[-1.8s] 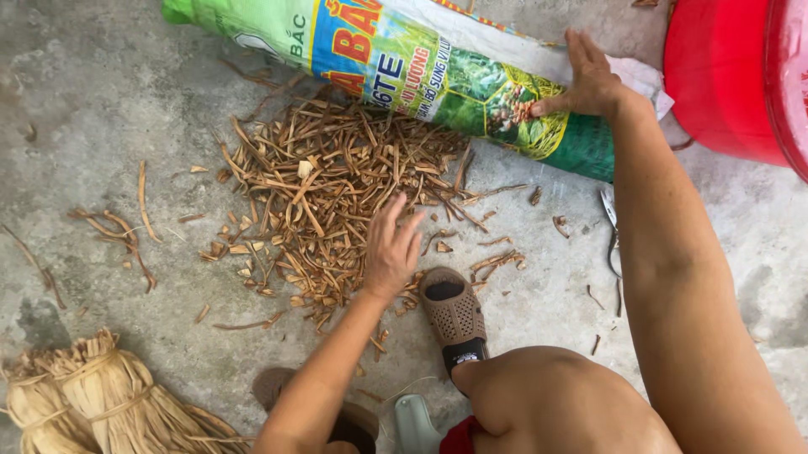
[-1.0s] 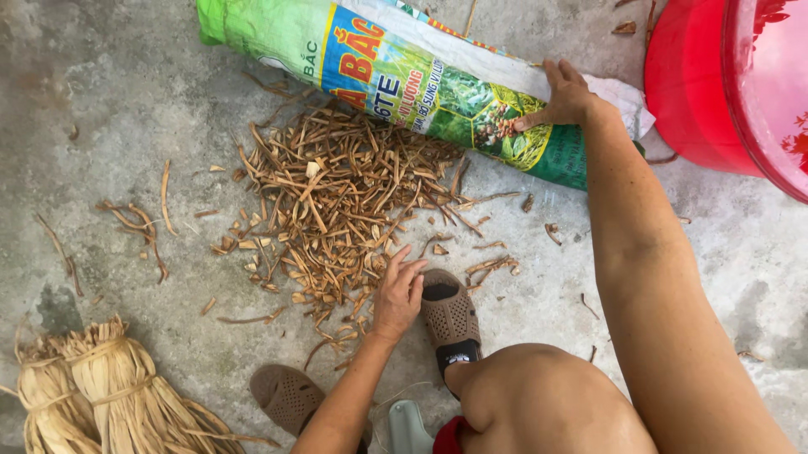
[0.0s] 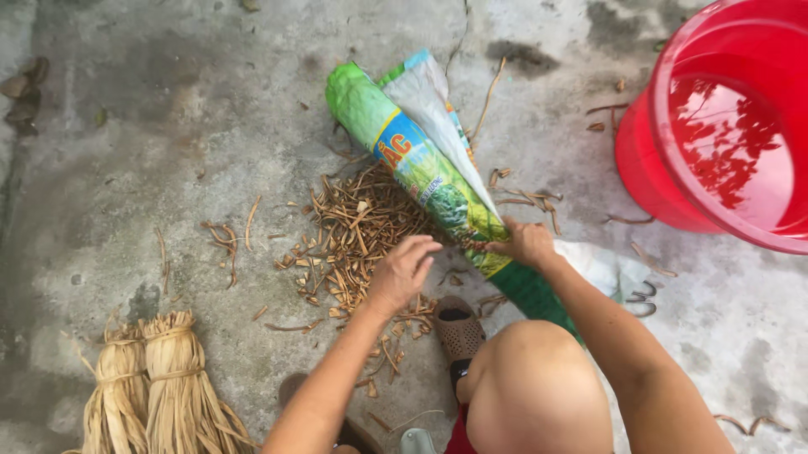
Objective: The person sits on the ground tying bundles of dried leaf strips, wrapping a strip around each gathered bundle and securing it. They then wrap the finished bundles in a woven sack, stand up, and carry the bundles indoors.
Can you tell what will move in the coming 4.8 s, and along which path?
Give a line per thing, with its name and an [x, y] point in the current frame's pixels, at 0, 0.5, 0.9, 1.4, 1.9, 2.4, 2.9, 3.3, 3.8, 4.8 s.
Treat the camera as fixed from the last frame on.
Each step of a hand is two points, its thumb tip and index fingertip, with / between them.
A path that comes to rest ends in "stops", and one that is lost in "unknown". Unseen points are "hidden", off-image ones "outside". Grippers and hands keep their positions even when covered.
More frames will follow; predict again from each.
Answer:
rolled green woven sack: [457, 202] [497, 241] [388, 301] [402, 319] [385, 325] [325, 403] [414, 290] outside outside hidden
left hand: [431, 259]/[437, 246] [375, 289]/[386, 240] [372, 348]/[366, 243] [363, 356]/[376, 308] [397, 343]/[391, 301] [292, 427]/[309, 364] [366, 318]/[398, 289] [666, 226]/[714, 224] outside outside
right hand: [482, 249]/[500, 217] [514, 250]/[507, 224] [403, 311]/[398, 295] [382, 309]/[381, 304] [393, 318]/[390, 294] outside/[448, 444] outside outside unknown

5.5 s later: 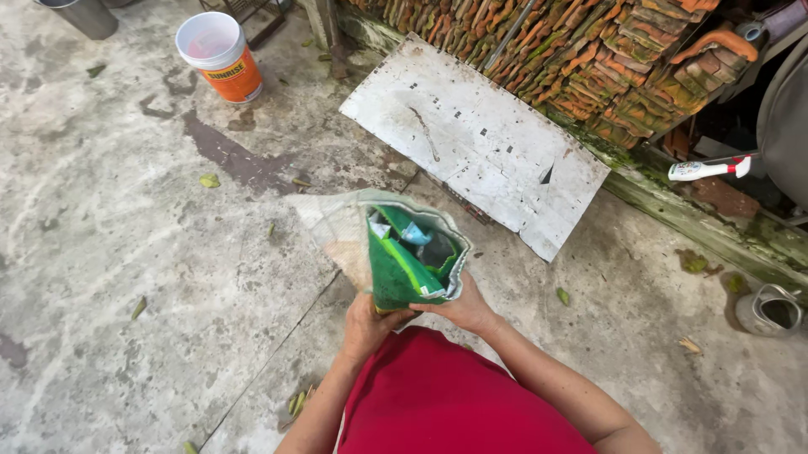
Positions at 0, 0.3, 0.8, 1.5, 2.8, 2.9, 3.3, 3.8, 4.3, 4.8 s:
rolled green woven sack: [407, 271] [421, 206] [458, 134] [511, 50] [515, 29] [514, 29] [519, 35] [523, 39] [519, 34] [507, 2]
left hand: [410, 314]/[395, 292] [413, 260]/[401, 229] [428, 178]/[433, 129] [477, 99]/[487, 58] outside outside outside outside outside outside
right hand: [415, 307]/[422, 267] [420, 246]/[429, 220] [447, 177]/[458, 168] [493, 92]/[508, 83] [522, 26]/[560, 30] [522, 26]/[557, 32] [528, 32]/[559, 37] [536, 39]/[562, 44] [531, 29]/[562, 38] [514, 0]/[548, 6]

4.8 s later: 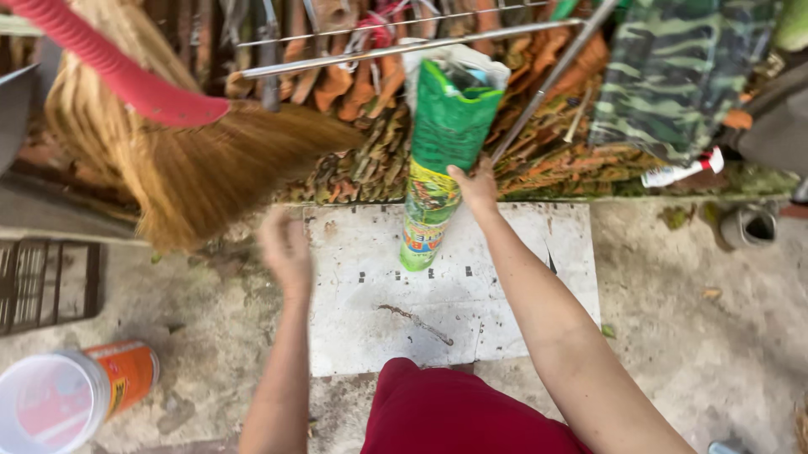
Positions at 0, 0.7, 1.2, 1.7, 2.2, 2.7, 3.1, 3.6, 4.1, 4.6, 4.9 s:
rolled green woven sack: [438, 170] [407, 144] [397, 139] [397, 139] hidden hidden hidden hidden hidden hidden hidden
left hand: [297, 221]/[280, 205] [412, 176]/[387, 125] [426, 283]/[431, 249] [492, 346]/[498, 333] [622, 453]/[635, 449] outside outside outside outside outside outside
right hand: [439, 156]/[475, 132] [500, 395]/[513, 392] [492, 434]/[498, 430] outside outside outside outside outside outside outside outside

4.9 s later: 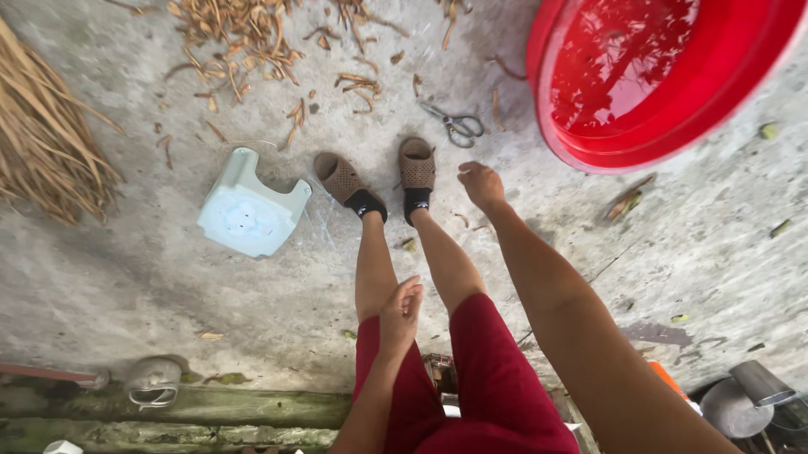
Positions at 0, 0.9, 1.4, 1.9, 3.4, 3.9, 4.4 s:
metal scissors: [453, 124] [477, 123] [373, 198] [263, 209] [245, 85] [249, 70] outside
pair of tied dried leaf bundles: [44, 139] [44, 139] [44, 139] [44, 139] [33, 83] [46, 125] outside
left hand: [421, 290]/[418, 274] [416, 281]/[419, 269] [377, 226]/[367, 207] [280, 188]/[291, 176] [58, 39]/[4, 5] [83, 151]/[36, 136] [24, 327]/outside
right hand: [448, 166]/[451, 156] [450, 112]/[454, 102] [337, 157]/[338, 148] [317, 203]/[272, 172] [244, 104]/[261, 90] [238, 82]/[254, 78] outside

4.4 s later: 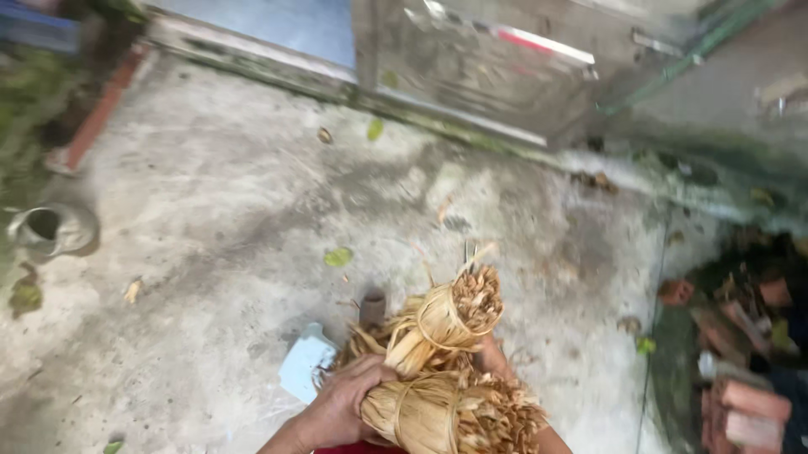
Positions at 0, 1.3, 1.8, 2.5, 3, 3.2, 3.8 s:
metal scissors: [468, 261] [275, 153] [136, 30] outside outside outside outside
pair of tied dried leaf bundles: [436, 372] [186, 196] [142, 133] outside outside outside outside
left hand: [391, 428]/[394, 380] [192, 228]/[121, 155] [147, 157]/[152, 130] [73, 54]/outside outside outside outside
right hand: [460, 305]/[439, 295] [227, 164]/[214, 141] [83, 9]/[86, 11] outside outside outside outside

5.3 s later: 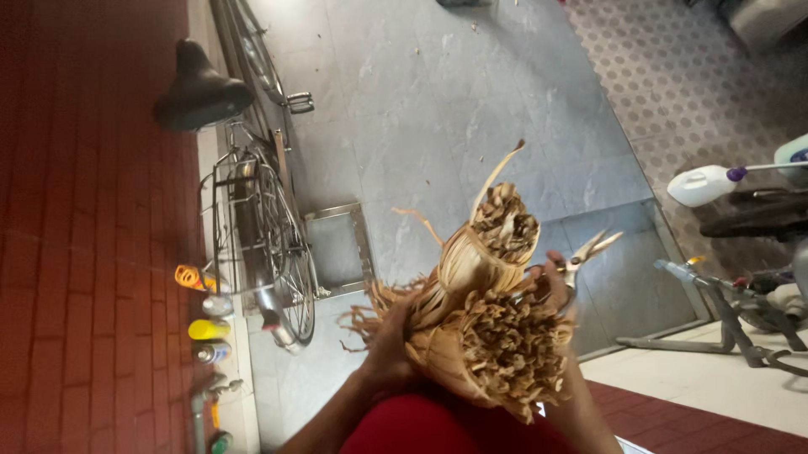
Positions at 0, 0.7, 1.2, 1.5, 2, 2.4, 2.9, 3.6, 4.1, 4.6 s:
metal scissors: [574, 265] [573, 173] [519, 35] [511, 17] outside outside outside outside outside hidden
pair of tied dried leaf bundles: [467, 315] [461, 147] [455, 49] outside outside outside outside outside outside outside
left hand: [451, 367]/[427, 291] [455, 192]/[422, 145] [453, 84]/[427, 49] [435, 30]/outside outside outside outside outside outside outside
right hand: [542, 271]/[538, 258] [551, 174]/[553, 171] [521, 37]/[501, 42] [505, 18]/[499, 17] outside outside outside outside outside outside

